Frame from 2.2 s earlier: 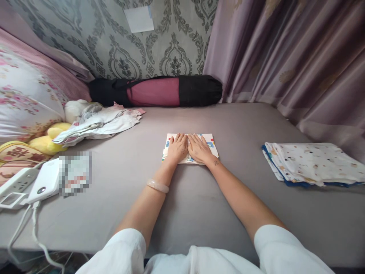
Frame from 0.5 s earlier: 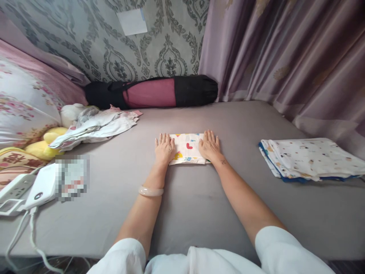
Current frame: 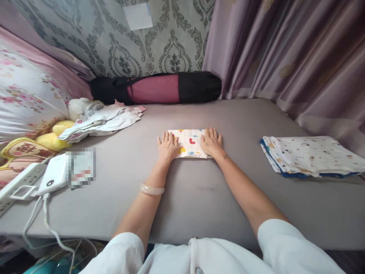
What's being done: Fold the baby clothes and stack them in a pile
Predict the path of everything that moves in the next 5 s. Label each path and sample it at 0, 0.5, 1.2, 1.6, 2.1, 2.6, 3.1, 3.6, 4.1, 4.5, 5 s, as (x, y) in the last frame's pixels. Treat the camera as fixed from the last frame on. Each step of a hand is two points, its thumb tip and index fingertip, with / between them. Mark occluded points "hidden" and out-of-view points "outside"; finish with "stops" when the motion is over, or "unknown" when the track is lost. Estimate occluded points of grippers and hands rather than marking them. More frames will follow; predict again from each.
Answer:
left hand: (177, 139)/(172, 133) (181, 146)/(176, 138) (152, 138)/(153, 138) (152, 140)/(153, 138) (152, 139)/(153, 138) (151, 139)/(153, 138) (153, 138)/(155, 136) (176, 146)/(179, 142) (183, 147)/(180, 140) stops
right hand: (203, 136)/(207, 129) (190, 142)/(194, 134) unknown

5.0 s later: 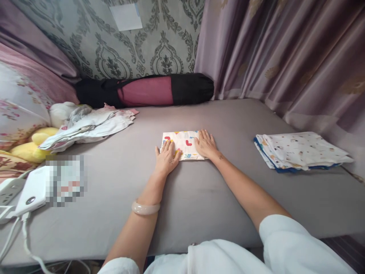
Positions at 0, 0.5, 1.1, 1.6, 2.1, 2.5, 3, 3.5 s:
folded baby garment with colorful print: (186, 145) (186, 145) (188, 146) (187, 146) (193, 144) (261, 138) (319, 141) (305, 148)
left hand: (180, 151)/(177, 143) (183, 152)/(179, 143) (165, 144)/(163, 146) (166, 144)/(165, 147) (179, 132)/(173, 134) (243, 130)/(233, 130) (292, 143)/(292, 146) (280, 150)/(279, 150)
right hand: (196, 138)/(200, 131) (188, 146)/(193, 138) (210, 138)/(210, 141) (204, 140)/(203, 142) (214, 140)/(214, 142) (288, 132)/(285, 134) (362, 131)/(350, 137) (341, 142)/(334, 143)

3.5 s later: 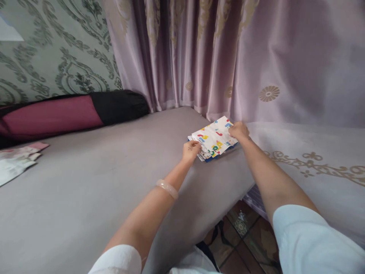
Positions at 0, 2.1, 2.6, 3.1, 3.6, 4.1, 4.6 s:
white baby shirt with bear print: (14, 165) (14, 165) outside outside (20, 165) (99, 157) (126, 149)
left hand: (201, 144)/(201, 143) outside outside outside outside (13, 154)/(31, 152) (46, 153)/(48, 151)

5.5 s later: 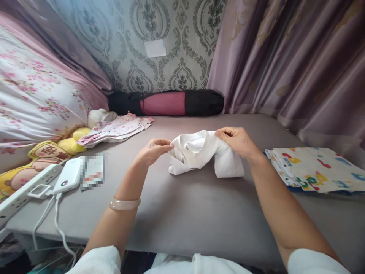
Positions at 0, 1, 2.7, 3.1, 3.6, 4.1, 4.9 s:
white baby shirt with bear print: (200, 152) (198, 155) (197, 120) (198, 121) (194, 132) (191, 173) (191, 180)
left hand: (176, 146)/(174, 145) (160, 123)/(164, 124) (165, 90)/(167, 91) (161, 85)/(165, 84) (141, 75)/(146, 76) (172, 131)/(172, 133) (179, 141)/(178, 142)
right hand: (215, 132)/(214, 135) (218, 121)/(217, 124) (231, 79)/(228, 86) (233, 74)/(227, 83) (259, 74)/(248, 81) (211, 133)/(212, 136) (203, 141)/(203, 142)

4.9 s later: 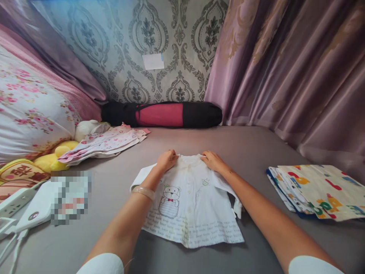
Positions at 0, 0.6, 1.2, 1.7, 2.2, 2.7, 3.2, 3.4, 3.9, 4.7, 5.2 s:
white baby shirt with bear print: (190, 201) (190, 188) (189, 183) (189, 182) stops
left hand: (177, 156)/(176, 156) (176, 148)/(175, 149) (165, 151)/(160, 156) (143, 165)/(140, 168) (142, 154)/(141, 155) (139, 155)/(138, 156) (147, 181)/(146, 184) (155, 193)/(151, 196) (152, 196)/(148, 195) (180, 200)/(179, 204) (190, 194)/(193, 191)
right hand: (202, 156)/(202, 157) (200, 150)/(200, 151) (212, 153)/(213, 159) (228, 173)/(230, 175) (239, 157)/(237, 158) (241, 158)/(238, 158) (225, 182)/(228, 187) (223, 197)/(229, 204) (228, 200)/(233, 207) (201, 192)/(208, 203) (202, 197)/(196, 191)

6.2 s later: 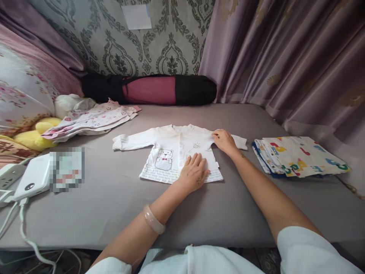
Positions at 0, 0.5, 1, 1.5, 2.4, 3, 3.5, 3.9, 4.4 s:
left hand: (208, 171)/(206, 160) (195, 161)/(193, 152) (193, 160)/(187, 150) (192, 160)/(185, 148) (152, 143)/(152, 146) (152, 142)/(152, 143) (162, 144)/(160, 141) (188, 158)/(187, 149) (193, 144)/(192, 146)
right hand: (215, 135)/(211, 136) (202, 128)/(202, 130) (194, 126)/(193, 126) (192, 124)/(191, 123) (172, 128)/(172, 125) (158, 157)/(157, 146) (171, 151)/(169, 142) (192, 153)/(194, 143) (198, 149)/(195, 140)

